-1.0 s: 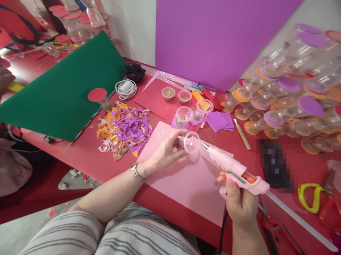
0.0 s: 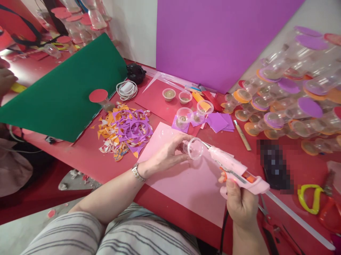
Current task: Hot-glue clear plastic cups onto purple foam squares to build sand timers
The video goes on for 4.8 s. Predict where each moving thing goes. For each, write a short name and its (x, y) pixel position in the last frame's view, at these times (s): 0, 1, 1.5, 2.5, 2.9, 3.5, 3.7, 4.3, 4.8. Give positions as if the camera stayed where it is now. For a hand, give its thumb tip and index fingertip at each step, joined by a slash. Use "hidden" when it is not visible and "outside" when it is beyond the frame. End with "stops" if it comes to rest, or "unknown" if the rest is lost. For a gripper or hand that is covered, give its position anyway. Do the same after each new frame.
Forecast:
pink hot glue gun: (235, 171) (240, 173) (245, 171) (246, 181) (245, 180) (244, 176) (244, 177) (246, 178) (244, 174)
clear plastic cup: (194, 149) (193, 145) (190, 143) (191, 144) (190, 144) (189, 144) (190, 145) (191, 146) (194, 148)
right hand: (225, 180)/(219, 179) (228, 181)/(222, 179) (234, 183)/(223, 177) (236, 193)/(225, 187) (233, 194)/(224, 187) (231, 188)/(223, 184) (231, 189)/(224, 186) (235, 190)/(227, 186) (234, 187)/(227, 184)

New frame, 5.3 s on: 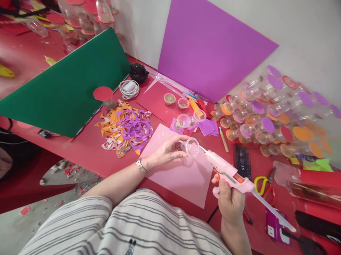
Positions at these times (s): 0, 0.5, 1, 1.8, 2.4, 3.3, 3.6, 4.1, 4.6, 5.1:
pink hot glue gun: (226, 171) (227, 171) (225, 170) (229, 172) (227, 172) (224, 172) (225, 173) (240, 173) (227, 175) (219, 172)
clear plastic cup: (191, 147) (193, 151) (193, 150) (192, 148) (194, 150) (195, 154) (195, 155) (194, 152) (196, 156) (195, 155)
left hand: (189, 157)/(193, 142) (190, 158)/(190, 145) (189, 158)/(192, 145) (188, 154)/(192, 143) (189, 156)/(194, 146) (191, 160)/(194, 149) (191, 160)/(195, 151) (190, 157)/(193, 146) stops
right hand: (219, 180)/(213, 177) (219, 179)/(213, 177) (219, 178)/(213, 178) (222, 180)/(214, 180) (220, 180)/(213, 178) (218, 180)/(212, 180) (218, 181)/(211, 180) (236, 183)/(225, 180) (222, 178)/(216, 181) (215, 175)/(213, 177)

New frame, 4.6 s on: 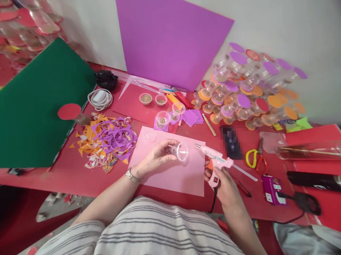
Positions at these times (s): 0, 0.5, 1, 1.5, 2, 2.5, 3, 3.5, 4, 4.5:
pink hot glue gun: (217, 160) (210, 159) stops
clear plastic cup: (181, 152) (179, 151) (175, 145) (175, 147) (176, 147) (170, 144) (172, 142) (182, 166) stops
purple foam square: hidden hidden (191, 111) (188, 112) (189, 114) (197, 117) (177, 166) (182, 171) (179, 168) (181, 166)
left hand: (176, 159)/(178, 146) (175, 157)/(175, 144) (171, 151)/(171, 140) (171, 153)/(173, 142) (172, 152)/(174, 143) (166, 149)/(168, 138) (169, 150)/(168, 136) (177, 168)/(183, 157) (179, 174)/(182, 163) (179, 172)/(182, 162)
right hand: (212, 165)/(208, 169) (206, 163)/(206, 165) (211, 154)/(212, 154) (187, 123)/(191, 113) (188, 123)/(193, 117) (201, 123)/(201, 124) (185, 166)/(186, 165) (199, 172)/(196, 167) (188, 171)/(185, 164) (202, 173)/(201, 169)

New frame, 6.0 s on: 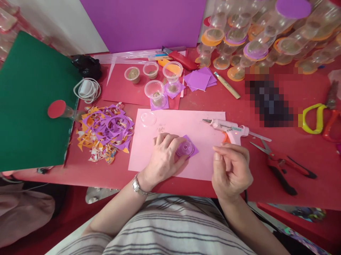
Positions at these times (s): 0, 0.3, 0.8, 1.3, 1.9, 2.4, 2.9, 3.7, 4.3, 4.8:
clear plastic cup: (186, 147) (186, 147) (185, 148) (175, 151) (167, 153) stops
purple foam square: (188, 147) (187, 147) (187, 148) (174, 151) (165, 154) stops
left hand: (186, 155)/(185, 141) (186, 155)/(185, 141) (186, 155)/(186, 143) (167, 151)/(156, 125) (145, 144)/(146, 133) (146, 144)/(148, 137) (149, 145)/(153, 137) (145, 142)/(148, 136) (144, 142)/(147, 136) (146, 142)/(150, 136)
right hand: (216, 153)/(212, 149) (215, 154)/(212, 149) (214, 153)/(209, 149) (207, 154)/(201, 149) (184, 154)/(178, 148) (183, 153)/(180, 149) (187, 153)/(184, 143) (178, 153)/(179, 143) (182, 152)/(176, 149) (182, 154)/(177, 145)

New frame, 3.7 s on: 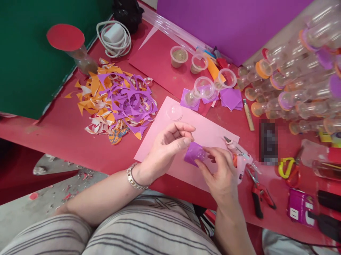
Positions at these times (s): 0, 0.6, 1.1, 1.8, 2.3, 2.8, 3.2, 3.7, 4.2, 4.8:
right hand: (199, 158)/(202, 149) (203, 159)/(196, 153) (202, 161)/(199, 150) (201, 158)/(202, 149) (204, 161)/(200, 148) (205, 158)/(206, 145) (206, 157)/(201, 148) (205, 158)/(207, 148) (204, 157)/(200, 150) (204, 158)/(204, 147)

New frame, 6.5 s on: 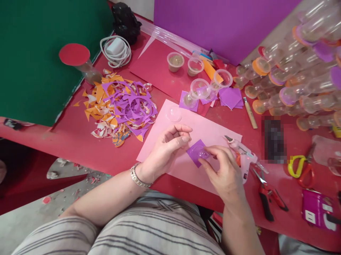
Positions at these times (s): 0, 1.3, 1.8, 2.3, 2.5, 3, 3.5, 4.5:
purple foam square: (198, 153) (200, 153) (199, 153) (203, 153) (204, 154) (200, 150) (198, 146) (199, 152)
left hand: (193, 138)/(189, 132) (193, 138)/(189, 132) (196, 140)/(191, 134) (204, 154)/(200, 147) (202, 153)/(200, 146) (206, 163)/(206, 157) (203, 169)/(205, 164) (200, 165)/(208, 152)
right hand: (201, 157)/(203, 150) (204, 159)/(204, 147) (202, 157)/(198, 151) (199, 156)/(202, 144) (200, 158)/(203, 144) (205, 157)/(196, 148) (209, 158)/(194, 148) (201, 157)/(197, 147)

